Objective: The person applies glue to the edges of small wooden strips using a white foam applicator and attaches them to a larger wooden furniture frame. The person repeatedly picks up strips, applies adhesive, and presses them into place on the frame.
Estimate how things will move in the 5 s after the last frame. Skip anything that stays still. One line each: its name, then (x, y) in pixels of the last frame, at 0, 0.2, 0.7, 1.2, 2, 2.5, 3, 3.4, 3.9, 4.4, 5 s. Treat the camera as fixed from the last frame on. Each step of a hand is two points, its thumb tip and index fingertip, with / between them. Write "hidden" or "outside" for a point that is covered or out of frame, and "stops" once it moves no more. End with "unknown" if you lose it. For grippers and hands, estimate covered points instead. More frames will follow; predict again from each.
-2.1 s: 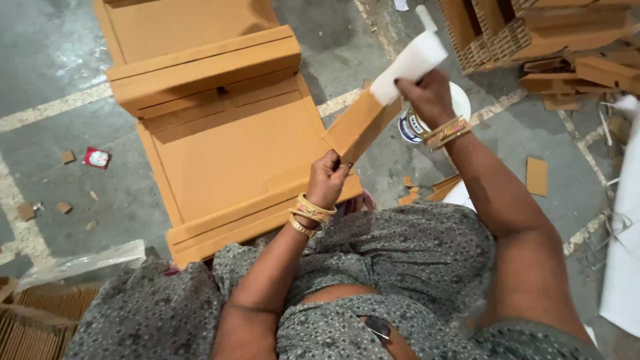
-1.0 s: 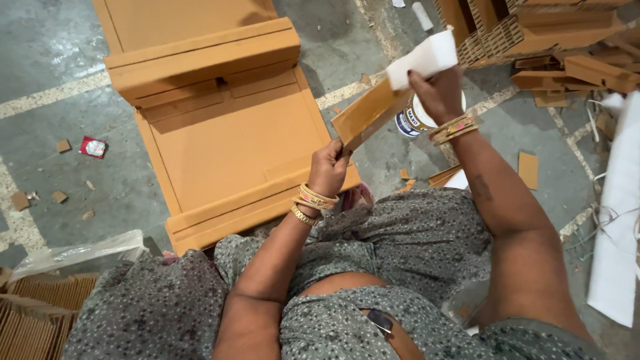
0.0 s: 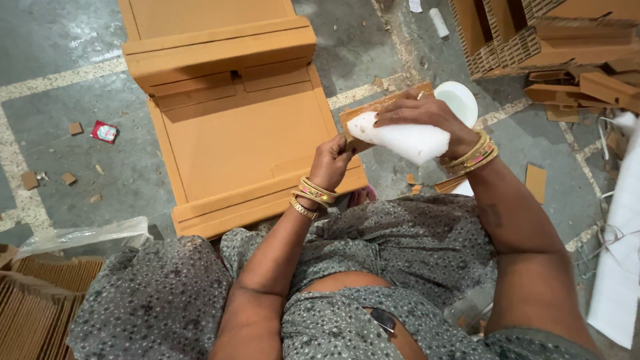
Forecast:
folded brown cardboard strip: (386, 113) (389, 131) (377, 111) (369, 106) (356, 104) (348, 107) (350, 107) (349, 98) (343, 93) (360, 105) (354, 100)
white foam applicator: (400, 137) (413, 134) (393, 131) (454, 90) (399, 108) (373, 123) (368, 139) (384, 134) (358, 149) (422, 87) (405, 83)
left hand: (353, 151)/(345, 151) (353, 150)/(346, 152) (339, 140)/(341, 137) (325, 135)/(327, 122) (329, 131)/(326, 121) (323, 129)/(328, 125) (314, 125)/(325, 126) (312, 125)/(321, 126) (309, 125)/(317, 127) (324, 131)/(334, 125) (312, 134)/(318, 132)
right hand: (395, 144)/(376, 122) (401, 142)/(386, 119) (385, 133)/(378, 108) (447, 88)/(451, 75) (386, 111)/(389, 95) (359, 129)/(358, 115) (358, 143)/(348, 128) (374, 140)/(364, 119) (354, 147)/(351, 126) (412, 92)/(426, 68) (403, 86)/(421, 58)

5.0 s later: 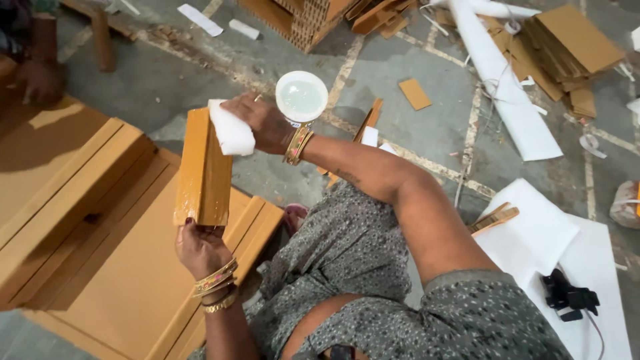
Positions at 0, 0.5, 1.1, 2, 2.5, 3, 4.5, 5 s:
folded brown cardboard strip: (205, 167) (214, 164) (195, 153) (195, 159) (201, 159) (201, 155) (219, 163) (208, 220)
white foam applicator: (230, 128) (233, 145) (230, 198) (237, 139) (246, 103) (249, 95) (218, 201) (316, 113)
left hand: (191, 222)/(194, 216) (198, 213)/(202, 207) (199, 208)/(205, 201) (195, 212)/(200, 204) (200, 212)/(204, 202) (206, 208)/(213, 203) (219, 208)/(227, 204) (198, 248)/(203, 254)
right hand: (231, 130)/(223, 102) (228, 154)/(218, 131) (227, 208)/(201, 197) (230, 149)/(210, 131) (237, 109)/(228, 85) (242, 109)/(236, 86) (217, 192)/(198, 184) (310, 125)/(312, 112)

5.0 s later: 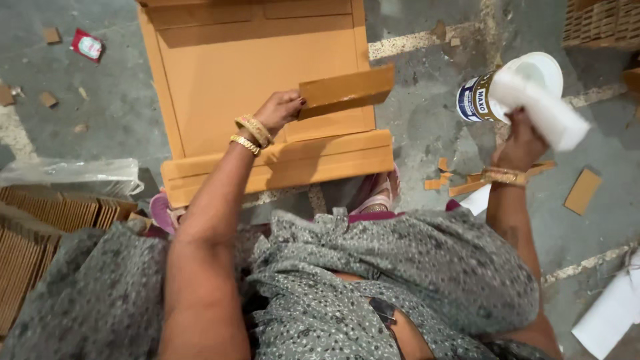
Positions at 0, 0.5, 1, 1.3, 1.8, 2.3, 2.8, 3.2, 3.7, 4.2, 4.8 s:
folded brown cardboard strip: (345, 92) (314, 87) (237, 128) (236, 128) (243, 133) (257, 148) (241, 145) (236, 130) stops
white foam applicator: (540, 108) (520, 153) (499, 128) (510, 137) (503, 148) (499, 138) (469, 153) (459, 140) stops
left hand: (305, 102)/(303, 111) (263, 97)/(266, 105) (194, 130)/(203, 129) (206, 144)/(203, 143) (255, 143)/(256, 146) (249, 162)/(252, 157) (237, 154)/(241, 153) (225, 171)/(217, 153) (223, 185)/(218, 149) (220, 160)/(214, 131) (204, 158)/(184, 122)
right hand: (518, 111)/(536, 102) (501, 148)/(526, 147) (479, 126)/(489, 118) (489, 131)/(495, 124) (487, 136)/(486, 136) (488, 125)/(485, 127) (467, 141)/(462, 145) (390, 129)/(391, 112) (353, 155)/(346, 126) (353, 150)/(349, 120) (275, 163)/(259, 132)

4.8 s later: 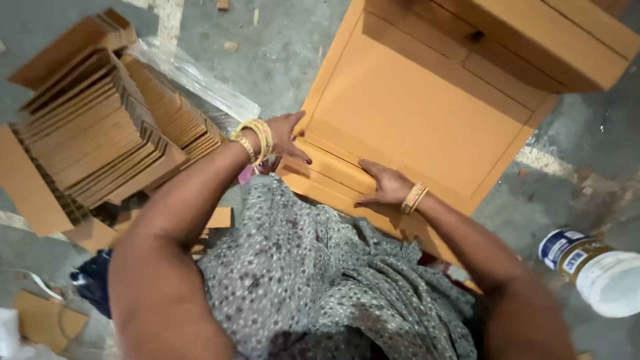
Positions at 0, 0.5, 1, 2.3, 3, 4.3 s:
left hand: (305, 163)/(304, 112) (313, 164)/(312, 124) (314, 177)/(317, 135) (321, 192)/(323, 158) (320, 191)/(325, 151) (326, 192)/(330, 154)
right hand: (361, 203)/(362, 161) (365, 201)/(361, 159) (360, 198)/(357, 158) (410, 217)/(415, 188) (412, 215)/(418, 186) (429, 222)/(440, 199)

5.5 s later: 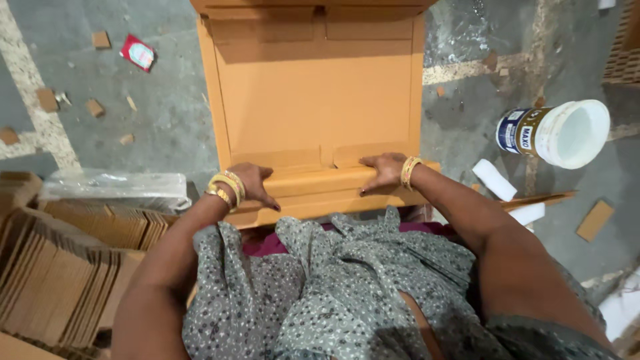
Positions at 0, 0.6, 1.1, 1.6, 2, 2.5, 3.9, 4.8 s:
left hand: (275, 209)/(267, 170) (265, 206)/(254, 166) (298, 201)/(278, 175) (303, 198)/(284, 179) (311, 193)/(291, 175) (304, 186)/(288, 161) (279, 75)/(254, 32) (255, 61)/(237, 24)
right hand: (366, 192)/(366, 158) (393, 190)/(396, 159) (363, 188)/(365, 155) (354, 193)/(357, 158) (333, 195)/(332, 162) (353, 180)/(353, 147) (350, 62)/(374, 28) (375, 58)/(405, 21)

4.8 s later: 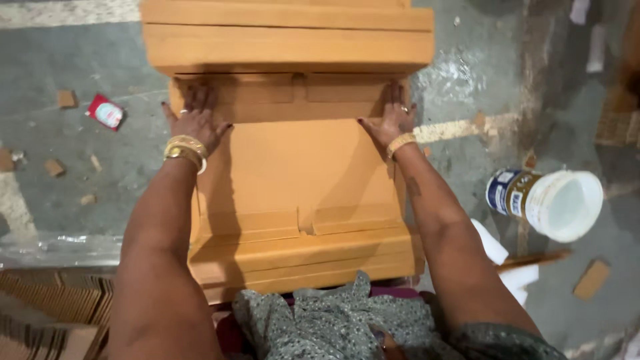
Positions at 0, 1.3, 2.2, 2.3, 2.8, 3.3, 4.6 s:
left hand: (232, 124)/(213, 86) (256, 88)/(242, 79) (234, 72)/(232, 68) (232, 74)/(230, 70) (226, 72)/(231, 69) (219, 78)/(223, 75) (210, 98)/(211, 95)
right hand: (361, 118)/(392, 82) (333, 128)/(347, 94) (279, 70)/(299, 83) (279, 74)/(303, 88) (272, 72)/(294, 86) (244, 76)/(255, 84) (340, 88)/(346, 88)

